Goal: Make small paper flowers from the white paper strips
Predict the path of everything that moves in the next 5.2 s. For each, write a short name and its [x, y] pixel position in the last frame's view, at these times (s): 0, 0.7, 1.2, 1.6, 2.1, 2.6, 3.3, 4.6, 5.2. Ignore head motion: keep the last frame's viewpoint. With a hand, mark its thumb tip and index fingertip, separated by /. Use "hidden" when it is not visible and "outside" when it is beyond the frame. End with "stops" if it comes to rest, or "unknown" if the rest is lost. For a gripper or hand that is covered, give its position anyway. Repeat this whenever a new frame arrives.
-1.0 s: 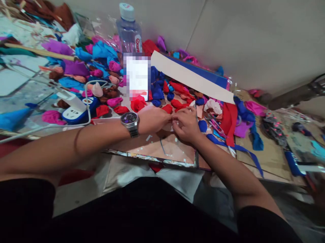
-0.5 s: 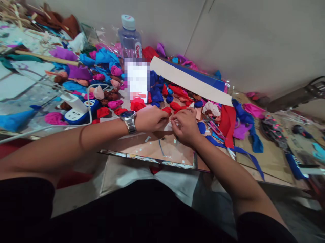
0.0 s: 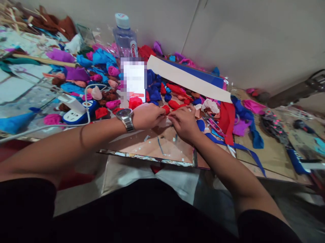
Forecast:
white crepe paper strip: [165, 124] [163, 125] [163, 126] [162, 127] [162, 127] [161, 128] [159, 128] [167, 125] [167, 124]
left hand: [166, 117]/[161, 118] [167, 120]/[159, 120] [166, 121]/[158, 122] [167, 120]/[161, 122] [167, 120]/[159, 124] [167, 120]/[159, 124] [164, 122]/[159, 124] [168, 119]/[163, 120] [167, 119]/[162, 120]

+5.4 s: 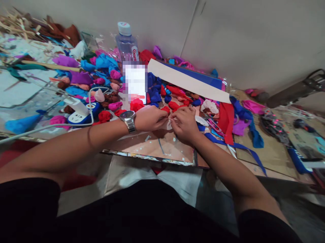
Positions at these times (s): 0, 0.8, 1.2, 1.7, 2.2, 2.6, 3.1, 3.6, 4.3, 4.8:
white crepe paper strip: [169, 125] [167, 126] [164, 127] [163, 127] [161, 128] [160, 128] [160, 127] [160, 128] [166, 125] [168, 126]

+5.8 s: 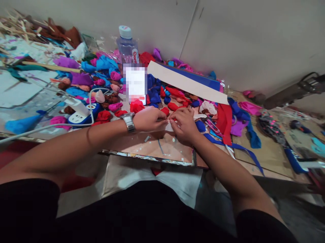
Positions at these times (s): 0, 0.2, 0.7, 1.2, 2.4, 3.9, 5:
white crepe paper strip: [169, 126] [168, 126] [166, 126] [162, 129] [167, 126] stops

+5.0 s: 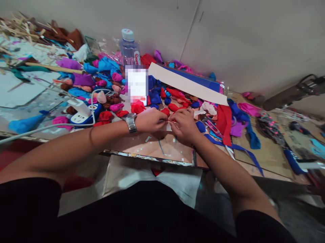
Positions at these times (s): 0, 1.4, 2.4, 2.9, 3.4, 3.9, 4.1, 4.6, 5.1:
white crepe paper strip: [169, 127] [159, 129] [167, 127] [170, 127] [170, 126] [168, 125] [169, 125] [167, 125] [159, 130]

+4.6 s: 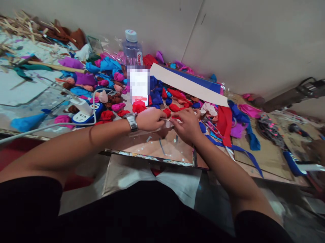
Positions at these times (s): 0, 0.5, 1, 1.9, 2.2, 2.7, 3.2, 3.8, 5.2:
white crepe paper strip: [168, 125] [160, 130] [165, 128] [163, 129] [159, 130] [155, 130] [155, 131] [156, 130] [158, 129]

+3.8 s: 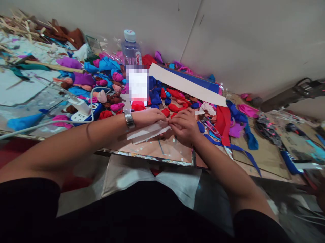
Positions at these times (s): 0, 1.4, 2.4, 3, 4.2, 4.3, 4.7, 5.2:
white crepe paper strip: [155, 130] [158, 129] [157, 128] [161, 127] [169, 125] stops
right hand: [169, 123]/[168, 123] [169, 122]/[169, 122] [170, 122]/[168, 122] [169, 122]/[169, 122] [170, 122]/[171, 122] [170, 122]/[171, 122] [171, 120]/[171, 121] [172, 119]/[171, 117]

